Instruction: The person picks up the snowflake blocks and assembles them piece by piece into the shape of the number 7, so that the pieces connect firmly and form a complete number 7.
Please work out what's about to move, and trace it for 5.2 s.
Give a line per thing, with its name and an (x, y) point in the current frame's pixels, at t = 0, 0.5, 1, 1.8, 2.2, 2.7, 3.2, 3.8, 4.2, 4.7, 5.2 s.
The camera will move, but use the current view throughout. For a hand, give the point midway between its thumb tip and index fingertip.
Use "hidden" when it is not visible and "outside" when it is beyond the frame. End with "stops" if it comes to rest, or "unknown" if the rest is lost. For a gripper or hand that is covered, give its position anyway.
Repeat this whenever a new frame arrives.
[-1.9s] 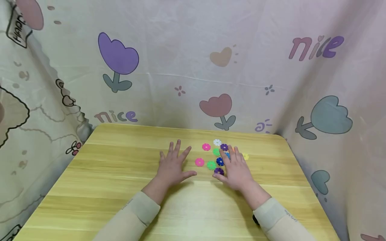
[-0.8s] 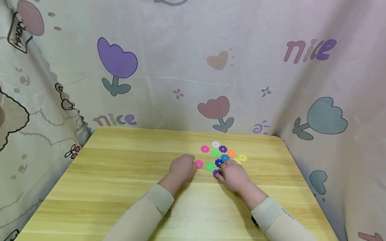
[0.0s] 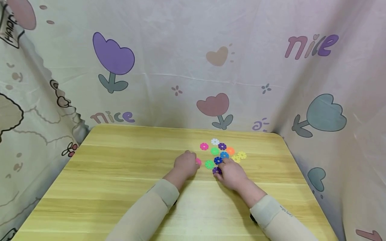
pink snowflake block: (198, 162) (198, 167) (196, 169) (196, 174) (199, 177) stops
purple snowflake block: (217, 171) (220, 171) (220, 171) (219, 174) (216, 176) (212, 175) (210, 175) (209, 177) stops
left hand: (193, 164) (193, 170) (191, 173) (188, 174) (190, 179) stops
right hand: (214, 174) (217, 175) (217, 174) (215, 175) (213, 177) (211, 178) (210, 178) (209, 180) stops

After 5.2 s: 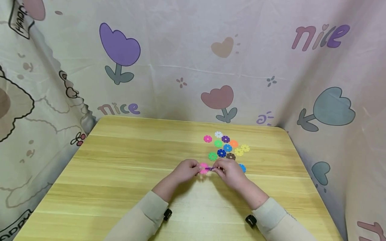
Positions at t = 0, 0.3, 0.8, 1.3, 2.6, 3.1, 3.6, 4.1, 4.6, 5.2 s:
light blue snowflake block: (242, 168) (242, 168) (242, 168) (242, 168) (242, 168) (240, 169) (240, 169) (239, 169) (233, 169) (224, 168)
left hand: (196, 172) (201, 168) (204, 173) (200, 172) stops
right hand: (209, 171) (209, 171) (206, 174) (215, 170) (236, 168) (237, 171) (237, 171) (237, 168) (230, 170) (224, 171)

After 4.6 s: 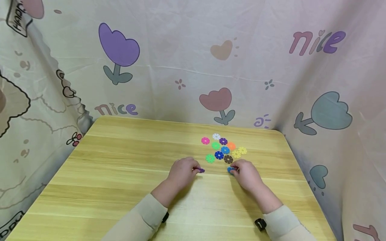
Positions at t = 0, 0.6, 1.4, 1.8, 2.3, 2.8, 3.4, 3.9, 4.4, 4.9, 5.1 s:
light blue snowflake block: (231, 170) (222, 169) (215, 171) (214, 170) (211, 169) stops
right hand: (228, 171) (221, 173) (215, 174) stops

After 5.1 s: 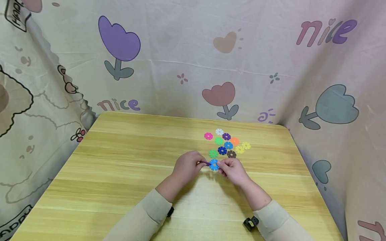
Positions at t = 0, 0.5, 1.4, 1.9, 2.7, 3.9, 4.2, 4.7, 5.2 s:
right hand: (215, 168) (214, 168) (212, 167) (214, 166) (224, 158) (229, 154) stops

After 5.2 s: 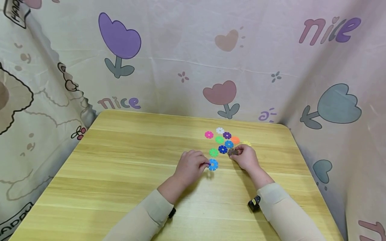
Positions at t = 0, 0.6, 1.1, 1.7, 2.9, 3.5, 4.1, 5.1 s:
brown snowflake block: (232, 153) (231, 156) (226, 159) (223, 161) (220, 163) (219, 163) (217, 162) (213, 163)
right hand: (231, 154) (232, 155) (226, 160) (224, 163) (219, 166) (219, 165) (217, 165) (210, 166)

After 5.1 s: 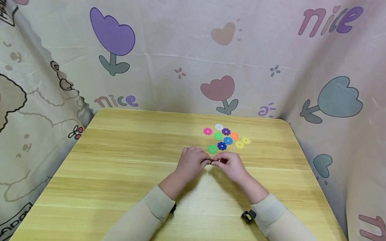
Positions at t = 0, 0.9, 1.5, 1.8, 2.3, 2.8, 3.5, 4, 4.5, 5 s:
yellow snowflake block: (239, 145) (239, 145) (239, 145) (239, 145) (239, 144) (239, 143) (238, 144) (236, 148) (234, 151) (230, 155)
right hand: (209, 163) (218, 160) (231, 150) (237, 147) (238, 144) (237, 143) (236, 144) (236, 146) (234, 150) (229, 155)

